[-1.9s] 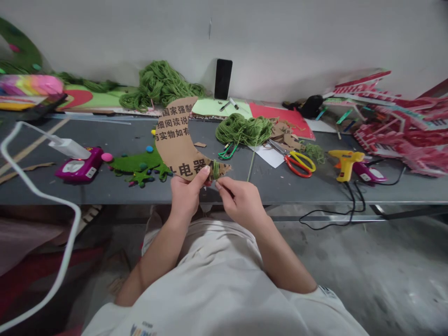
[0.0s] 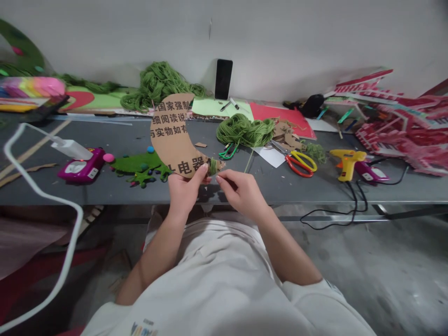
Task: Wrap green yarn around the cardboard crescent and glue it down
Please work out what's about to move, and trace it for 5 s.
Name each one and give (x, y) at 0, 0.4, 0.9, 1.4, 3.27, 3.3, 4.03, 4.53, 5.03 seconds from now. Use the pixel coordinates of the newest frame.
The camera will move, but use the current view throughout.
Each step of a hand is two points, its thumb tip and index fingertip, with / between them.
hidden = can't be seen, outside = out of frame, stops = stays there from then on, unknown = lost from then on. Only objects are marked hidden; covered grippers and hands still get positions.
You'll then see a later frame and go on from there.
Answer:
printed cardboard crescent: (175, 146) (182, 153) (191, 151) (188, 152) (101, 195) (101, 196) (143, 176) (171, 159) (178, 150)
small green yarn bundle: (244, 131) (244, 131) (244, 131) (244, 131) (254, 124) (254, 124) (276, 87) (268, 109) (256, 142)
left hand: (207, 166)/(205, 169) (211, 166)/(207, 168) (209, 168)/(209, 173) (204, 168)/(212, 172) (104, 230)/(102, 215) (104, 230)/(102, 215) (156, 201)/(153, 196) (192, 182)/(195, 179) (200, 179)/(206, 167)
right hand: (219, 179)/(215, 184) (217, 184)/(215, 190) (229, 185)/(227, 190) (219, 179)/(232, 187) (265, 128)/(257, 120) (263, 129)/(255, 122) outside unknown

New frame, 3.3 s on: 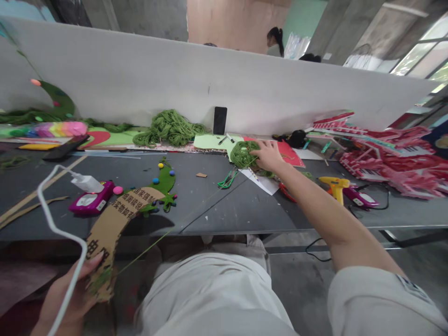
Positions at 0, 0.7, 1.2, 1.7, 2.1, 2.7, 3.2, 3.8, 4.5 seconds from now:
printed cardboard crescent: (109, 227) (151, 207) (179, 191) (184, 184) (196, 187) (204, 189) (195, 191) (92, 223) (103, 260)
small green yarn bundle: (249, 156) (263, 128) (258, 147) (250, 176) (250, 176) (250, 176) (250, 176) (250, 164) (258, 137)
left hand: (106, 265)/(107, 248) (161, 232)/(158, 227) (196, 212)/(198, 209) (203, 209)/(208, 198) (212, 211)/(216, 204) (212, 208)/(218, 206) (199, 214)/(200, 214) (106, 273)/(105, 283) (102, 292)/(98, 259)
right hand: (257, 159)/(250, 154) (313, 42)/(302, 56) unknown

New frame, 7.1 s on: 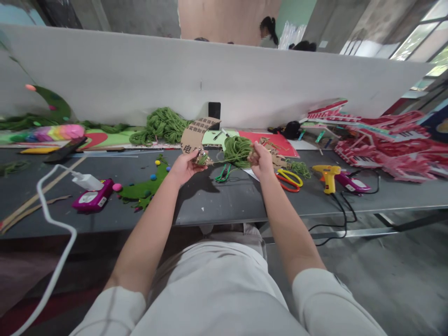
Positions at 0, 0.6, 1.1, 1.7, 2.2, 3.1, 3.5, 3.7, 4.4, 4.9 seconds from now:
printed cardboard crescent: (193, 141) (189, 139) (190, 139) (186, 139) (180, 136) (191, 146) (195, 156) (193, 155) stops
left hand: (198, 151)/(204, 153) (200, 148)/(201, 151) (204, 149)/(204, 153) (203, 148)/(205, 153) (196, 143)/(203, 148) (193, 143)/(201, 146) (189, 161)/(189, 159) (198, 164)/(199, 166) (203, 166)/(202, 169) (205, 166)/(204, 169)
right hand: (255, 141)/(251, 148) (240, 152)/(240, 150) (208, 169)/(210, 172) (211, 173)/(211, 167) (210, 174)/(210, 169) (217, 161)/(220, 167) (219, 162)/(226, 168) (219, 163)/(226, 168) stops

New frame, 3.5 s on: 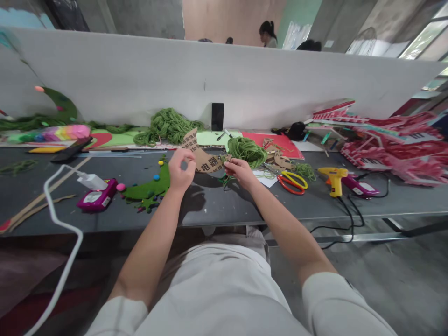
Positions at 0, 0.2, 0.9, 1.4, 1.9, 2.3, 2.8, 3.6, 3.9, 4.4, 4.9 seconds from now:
printed cardboard crescent: (198, 157) (197, 156) (194, 155) (193, 156) (193, 157) (193, 158) (186, 162) (182, 174) (186, 174) (187, 174) (183, 176)
left hand: (192, 162)/(192, 160) (201, 166)/(203, 167) (207, 167)/(206, 170) (208, 168)/(207, 171) (209, 167)/(208, 171) (212, 164)/(216, 165) (215, 168)/(216, 163) (213, 174)/(209, 177) (217, 177)/(212, 181) (218, 177)/(213, 181) (216, 173)/(214, 175)
right hand: (223, 164)/(229, 169) (223, 164)/(229, 169) (221, 166)/(227, 171) (220, 166)/(227, 172) (220, 167)/(226, 172) (220, 167)/(226, 172) (218, 170)/(224, 175) (220, 167)/(221, 171) (219, 165)/(219, 169) (218, 166)/(219, 169) (222, 167)/(223, 170)

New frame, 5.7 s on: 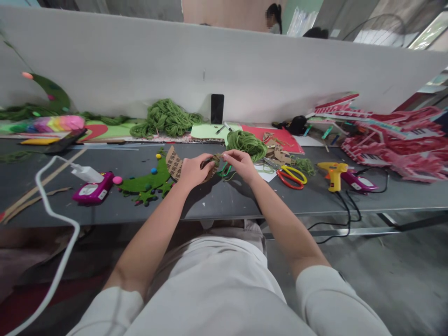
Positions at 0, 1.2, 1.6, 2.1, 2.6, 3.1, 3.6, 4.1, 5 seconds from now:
printed cardboard crescent: (181, 171) (181, 168) (182, 167) (178, 168) (177, 167) (179, 166) (179, 170) (181, 170) (194, 175)
left hand: (213, 162)/(213, 159) (214, 163)/(213, 159) (217, 165)/(215, 163) (213, 164)/(212, 163) (213, 166)/(210, 167) (214, 168)/(210, 153) (214, 162)/(214, 158) (214, 161)/(213, 158) (219, 178)/(220, 170)
right hand: (224, 155)/(223, 158) (223, 156)/(223, 161) (228, 151)/(231, 159) (218, 164)/(215, 161) (216, 160)/(218, 164) (211, 156)/(213, 160) (221, 165)/(220, 168) (222, 167)/(223, 171) (226, 180)/(232, 177)

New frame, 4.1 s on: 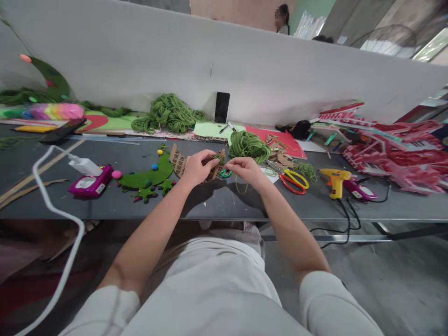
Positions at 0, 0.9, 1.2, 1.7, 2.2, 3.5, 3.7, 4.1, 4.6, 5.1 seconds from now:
printed cardboard crescent: (183, 168) (196, 173) (195, 174) (201, 178) (205, 202) (173, 165) (173, 164) (175, 164) (179, 167) (172, 167)
left hand: (218, 160)/(216, 158) (222, 179)/(223, 171) (222, 180)/(223, 170) (230, 188)/(233, 168) (237, 213)/(232, 168) (211, 164)/(214, 164) (210, 162)/(213, 162) (211, 166)/(213, 167) (213, 167)/(215, 167) (207, 163)/(210, 162)
right hand: (226, 167)/(226, 171) (229, 181)/(235, 178) (226, 180)/(231, 175) (230, 175)/(234, 179) (230, 176)/(229, 182) (225, 172)/(220, 163) (222, 165)/(223, 170) (223, 147)/(223, 154) (234, 143)/(239, 150) (220, 163)/(223, 167)

